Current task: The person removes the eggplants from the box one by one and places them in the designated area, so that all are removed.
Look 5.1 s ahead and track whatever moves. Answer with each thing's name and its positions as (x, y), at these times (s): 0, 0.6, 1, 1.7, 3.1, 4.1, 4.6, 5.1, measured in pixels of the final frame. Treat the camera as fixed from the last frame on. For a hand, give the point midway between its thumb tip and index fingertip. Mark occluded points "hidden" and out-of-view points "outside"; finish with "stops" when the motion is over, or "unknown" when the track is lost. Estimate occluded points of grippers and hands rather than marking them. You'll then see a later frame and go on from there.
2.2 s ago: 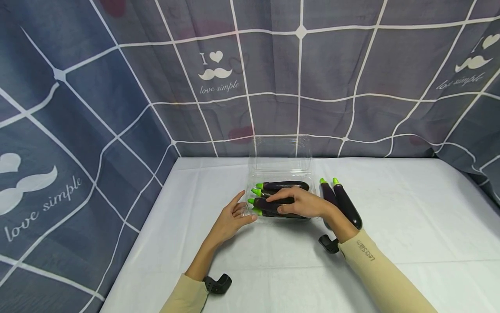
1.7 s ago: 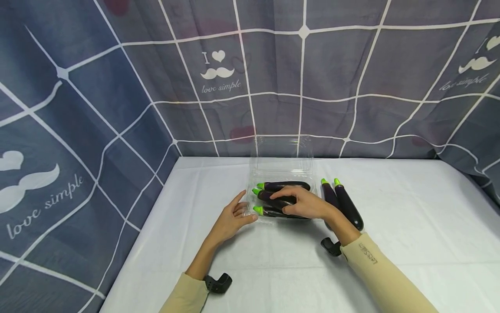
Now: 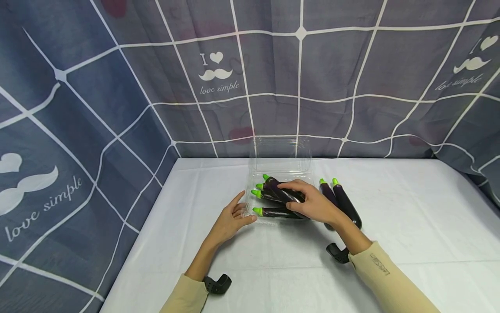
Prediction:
dark purple eggplant with green stem: (285, 193) (306, 195) (334, 198) (360, 199) (363, 207) stops
right hand: (280, 197) (302, 200) (327, 195) (354, 197) (358, 201) stops

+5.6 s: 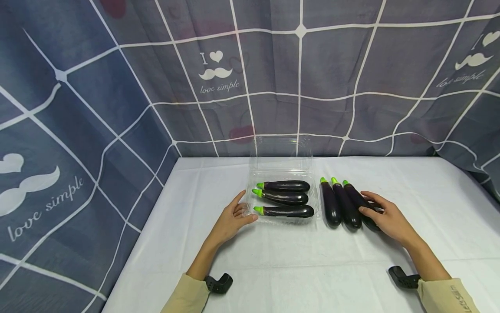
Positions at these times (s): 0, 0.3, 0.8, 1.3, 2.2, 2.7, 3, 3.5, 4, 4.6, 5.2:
right hand: (362, 199) (362, 199) (364, 196) (355, 192) (314, 201) (296, 198) (286, 193) (277, 192) (276, 197) stops

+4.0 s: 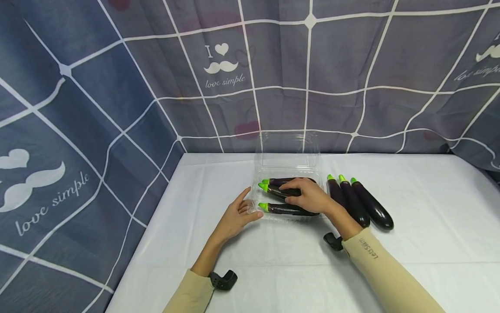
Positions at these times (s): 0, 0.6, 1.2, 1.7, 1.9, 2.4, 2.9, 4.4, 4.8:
dark purple eggplant with green stem: (286, 193) (286, 194) (285, 194) (283, 193) (284, 195) (284, 196) (283, 194) (300, 188) (311, 188)
right hand: (282, 195) (281, 196) (282, 197) (280, 194) (280, 196) (282, 198) (280, 194) (296, 188) (308, 189)

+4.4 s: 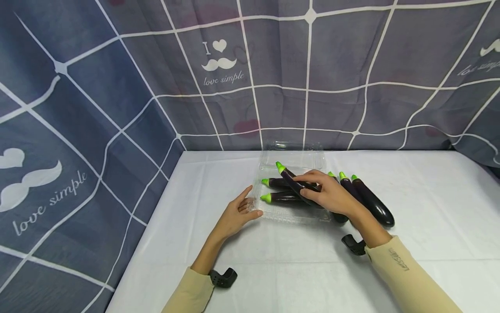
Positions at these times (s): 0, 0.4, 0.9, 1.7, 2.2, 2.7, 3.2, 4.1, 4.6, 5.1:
dark purple eggplant with green stem: (299, 186) (311, 187) (332, 190) (380, 194) (392, 195) (395, 202) (394, 204) (393, 205) (392, 205) (397, 203)
right hand: (295, 186) (308, 188) (329, 189) (376, 191) (388, 190) (390, 195) (388, 199) (386, 200) (387, 199) (390, 198)

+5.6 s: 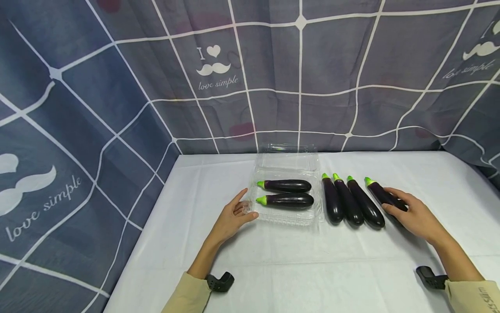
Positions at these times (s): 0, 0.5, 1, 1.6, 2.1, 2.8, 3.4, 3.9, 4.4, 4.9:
right hand: (384, 197) (384, 198) (385, 196) (376, 191) (356, 193) (329, 201) (308, 201) (290, 199) (280, 200) (280, 205)

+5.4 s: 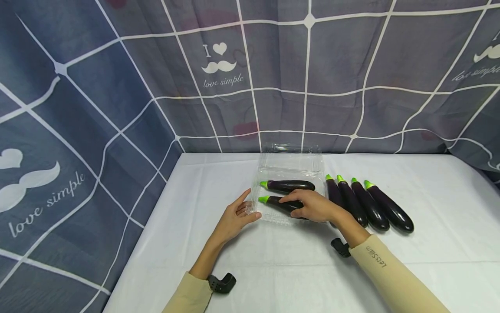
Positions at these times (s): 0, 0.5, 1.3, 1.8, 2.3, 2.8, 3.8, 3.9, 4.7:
dark purple eggplant with green stem: (288, 206) (288, 204) (288, 199) (288, 197) (289, 194) (295, 190) (346, 197) (355, 198) (404, 202)
right hand: (284, 210) (285, 207) (283, 203) (283, 200) (284, 195) (291, 190) (343, 196) (352, 196) (402, 198)

